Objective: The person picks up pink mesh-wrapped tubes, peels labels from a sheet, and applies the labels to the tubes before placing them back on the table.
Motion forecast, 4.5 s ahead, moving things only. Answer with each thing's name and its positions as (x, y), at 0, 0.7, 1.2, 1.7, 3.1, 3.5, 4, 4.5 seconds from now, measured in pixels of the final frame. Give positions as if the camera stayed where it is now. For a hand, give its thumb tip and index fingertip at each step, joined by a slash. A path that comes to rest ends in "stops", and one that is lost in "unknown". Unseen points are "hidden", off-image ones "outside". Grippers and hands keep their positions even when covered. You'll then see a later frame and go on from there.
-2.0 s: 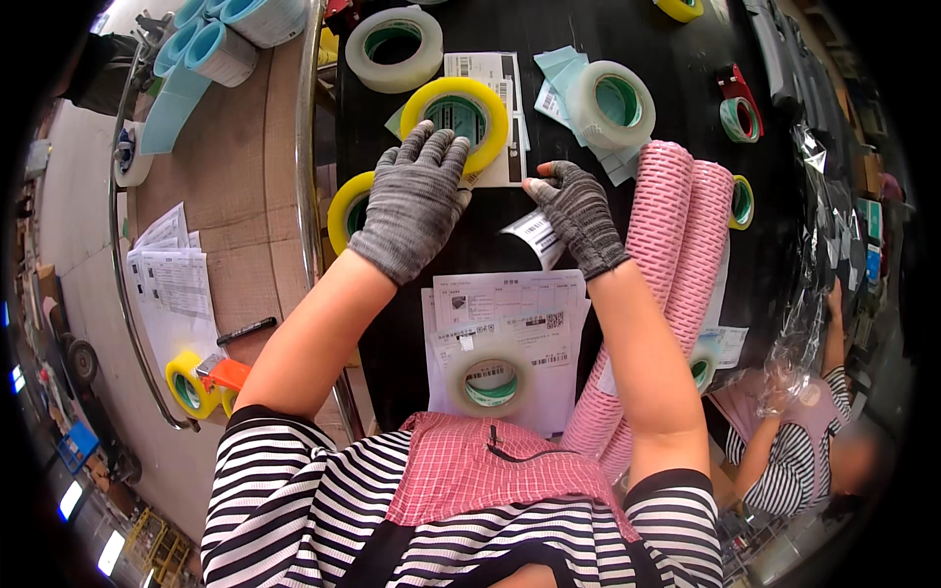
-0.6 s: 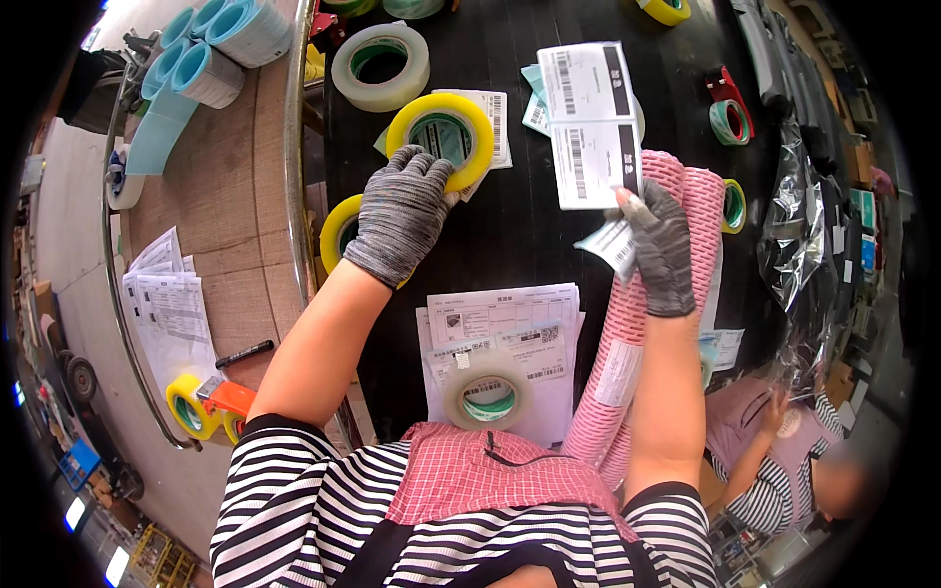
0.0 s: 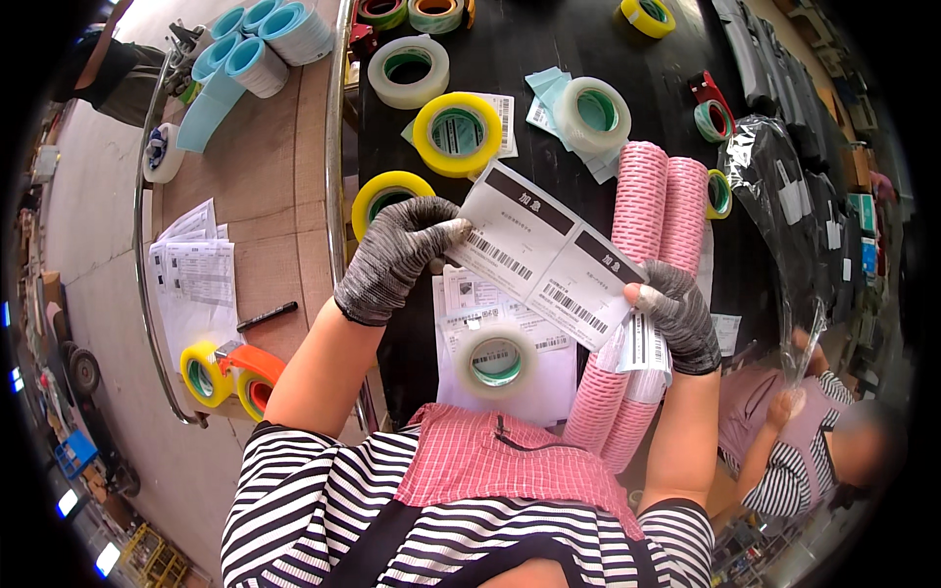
large two-label sheet with black headers: (545, 253) (583, 335) (578, 347) (576, 352) (575, 328) (545, 316) (496, 327) (496, 327)
small barcode sticker sheet: (638, 344) (658, 393) (656, 402) (656, 404) (650, 378) (617, 345) (588, 349) (518, 379)
clear tape roll with green core: (494, 362) (494, 362) (494, 362) (494, 362) (494, 362) (497, 380) (488, 364) (479, 370)
left hand: (471, 227)/(466, 224) (488, 303)/(485, 304) (481, 314)/(479, 315) (480, 323)/(478, 321) (485, 324)/(481, 309) (473, 369)/(468, 337) (474, 353)/(465, 323) (519, 398)/(527, 383)
right hand: (633, 289)/(627, 289) (665, 338)/(656, 335) (660, 351)/(653, 344) (661, 353)/(654, 350) (657, 330)/(655, 331) (611, 306)/(613, 304) (586, 302)/(585, 288) (549, 341)/(546, 323)

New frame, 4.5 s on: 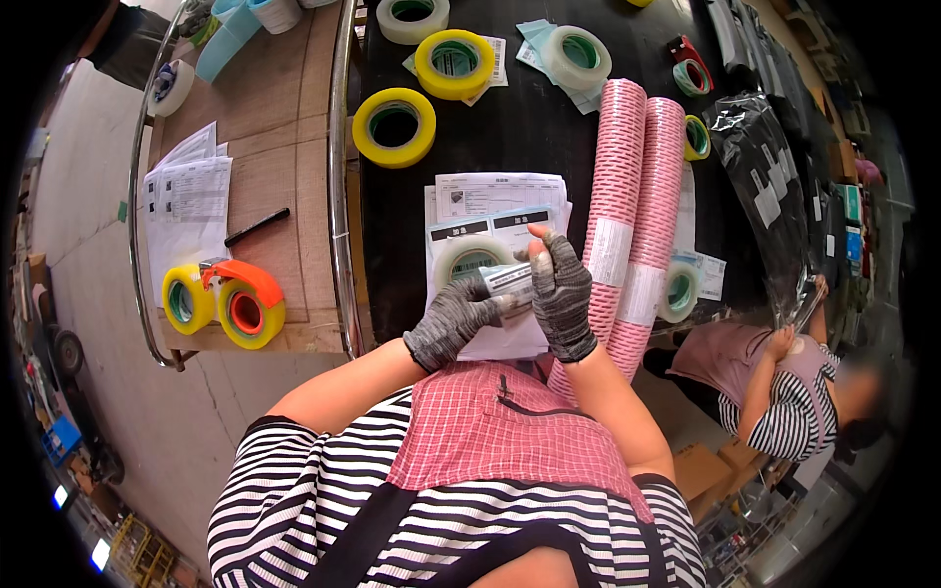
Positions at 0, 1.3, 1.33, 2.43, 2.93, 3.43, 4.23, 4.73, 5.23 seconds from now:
small barcode sticker sheet: (510, 284) (491, 276) (501, 278) (588, 289) (564, 290) (562, 286) (528, 317) (522, 320) (499, 296)
pink mesh-wrapped tube: (648, 259) (648, 259) (648, 259) (631, 249) (617, 248) (632, 253) (643, 255) stops
left hand: (512, 300)/(518, 292) (487, 287)/(492, 274) (492, 288)/(496, 275) (585, 296)/(577, 284) (560, 294)/(558, 280) (559, 289)/(557, 275) (532, 337)/(526, 312) (521, 334)/(520, 314) (498, 309)/(498, 296)
right hand: (540, 242)/(537, 227) (538, 281)/(524, 266) (537, 291)/(522, 275) (609, 315)/(649, 285) (587, 311)/(638, 274) (607, 306)/(638, 269) (653, 235)/(655, 234) (679, 224)/(681, 216) (548, 258)/(543, 224)

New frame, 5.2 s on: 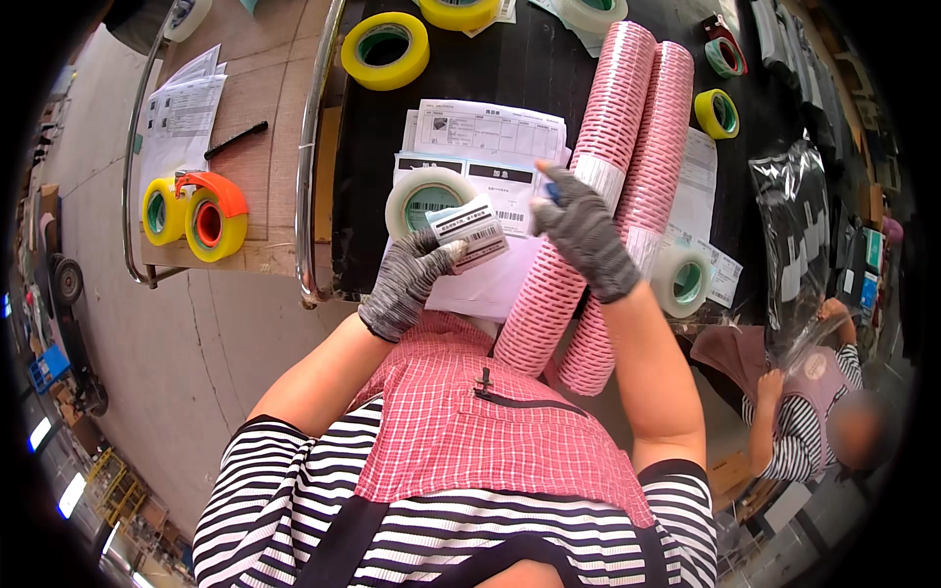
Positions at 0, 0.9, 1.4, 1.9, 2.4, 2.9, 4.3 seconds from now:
small barcode sticker sheet: (469, 234) (462, 232) (461, 230) (458, 229) (448, 223) stops
blue pen: (554, 196) (500, 180) (500, 179) (540, 211) (545, 198) (556, 192) (567, 213)
left hand: (465, 247)/(470, 236) (456, 238)/(463, 234) (455, 238)/(464, 232) (453, 235)/(461, 229) (441, 230)/(450, 219) stops
right hand: (534, 200)/(535, 165) (499, 199)/(517, 145) (499, 200)/(516, 146) (529, 187)/(554, 154) (541, 157)/(554, 149) (553, 157)/(552, 156) (557, 189)/(566, 169)

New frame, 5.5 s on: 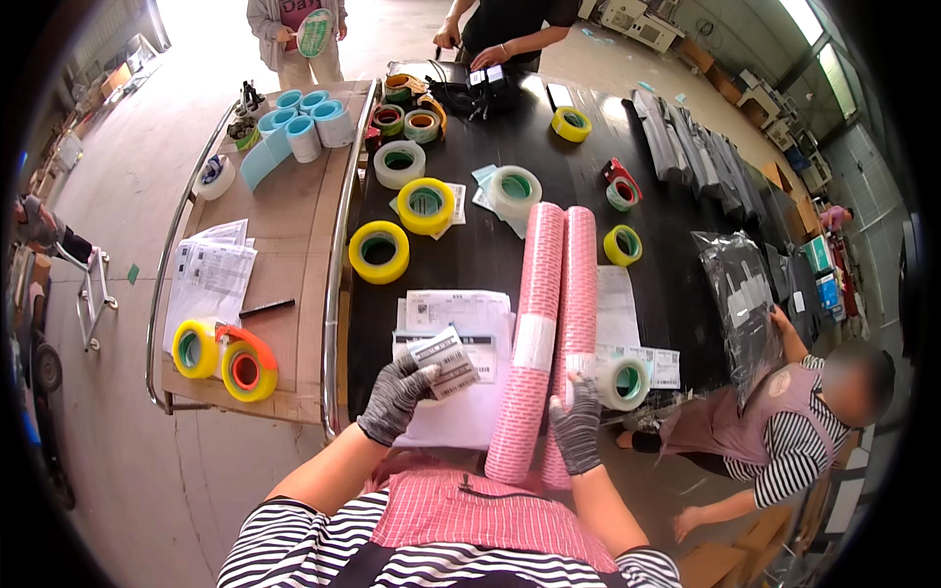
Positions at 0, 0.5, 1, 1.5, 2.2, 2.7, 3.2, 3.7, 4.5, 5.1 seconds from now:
small barcode sticker sheet: (443, 362) (499, 424) (574, 452) (573, 451) (562, 454) (572, 450) (561, 483) (556, 493) (533, 433) (516, 386)
narrow barcode sticker: hidden hidden hidden hidden hidden hidden hidden hidden (567, 426) (542, 301)
left hand: (437, 370)/(443, 352) (498, 432)/(498, 407) (574, 466)/(571, 435) (553, 456)/(562, 439) (537, 454)/(544, 438) (518, 437)/(521, 411) (558, 475)/(556, 464) (554, 484)/(551, 477) (537, 407)/(536, 410) (529, 362)/(528, 329)
right hand: (552, 401)/(572, 375) (538, 427)/(587, 389) (601, 470)/(588, 463) (609, 463)/(594, 463) (597, 471)/(583, 475) (585, 462)/(578, 458) (574, 476)/(568, 464) (568, 476)/(555, 473) (584, 414)/(580, 405) (542, 300)/(538, 282)

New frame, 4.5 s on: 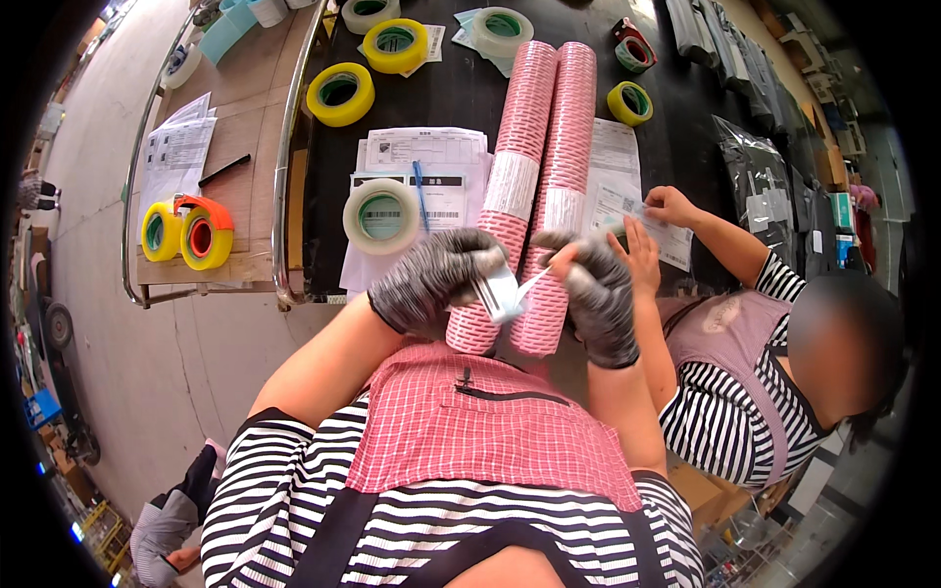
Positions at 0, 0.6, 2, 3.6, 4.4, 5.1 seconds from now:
small barcode sticker sheet: (497, 291) (493, 239) (491, 227) (545, 260) (536, 256) (534, 256)
narrow barcode sticker: (532, 281) (530, 143) (522, 135) stops
narrow barcode sticker: hidden hidden hidden hidden (596, 178) (569, 173)
left hand: (501, 256)/(504, 263) (510, 212)/(512, 174) (513, 196)/(515, 155) (553, 240)/(551, 240) (545, 220)/(560, 198) (536, 230)/(561, 192)
right hand: (562, 273)/(558, 260) (532, 144)/(529, 125) (535, 109)/(550, 108) (560, 255)/(557, 244) (592, 191)/(595, 185) (566, 185)/(571, 174)

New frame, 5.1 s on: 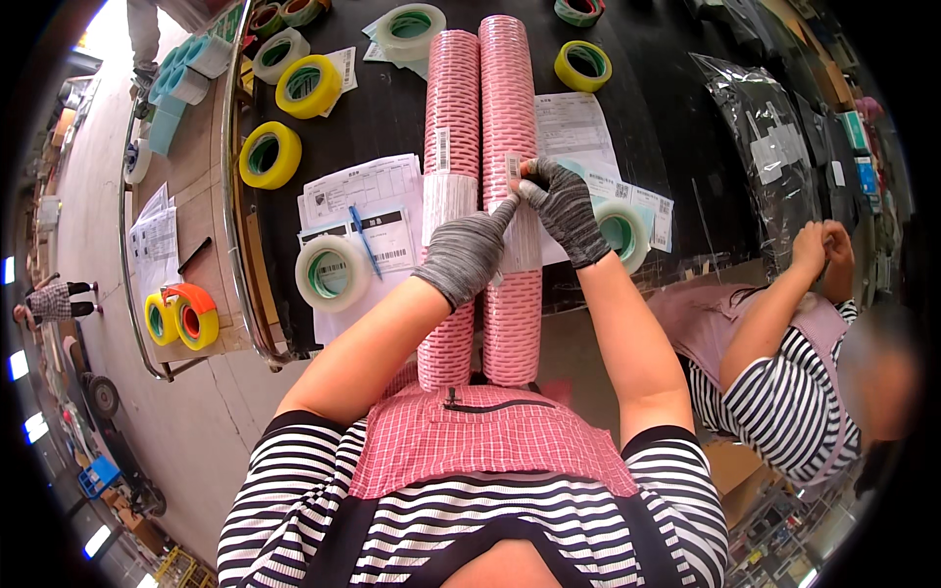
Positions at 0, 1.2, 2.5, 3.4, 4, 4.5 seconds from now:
small barcode sticker sheet: (494, 278) (448, 374) hidden hidden hidden hidden
clear tape roll with green core: (332, 272) (332, 272) (334, 271) (335, 273) (344, 283) (345, 333)
pink mesh-wrapped tube: (448, 204) (448, 204) (448, 204) (445, 210) (432, 214) (432, 214)
pink mesh-wrapped tube: (512, 196) (492, 213) (492, 213) (504, 199) (487, 199) (487, 199)
blue pen: (365, 241) (365, 241) (365, 241) (365, 241) (365, 241) (377, 223)
left hand: (490, 249)/(510, 197) (447, 373)/(453, 347) (326, 287)/(313, 259) (448, 313)/(448, 262) (325, 284)/(313, 254) (327, 323)/(315, 296)
right hand: (516, 186)/(521, 171) (459, 384)/(459, 387) (389, 249)/(392, 218) (528, 209)/(545, 174) (448, 224)/(448, 191) (379, 234)/(390, 221)

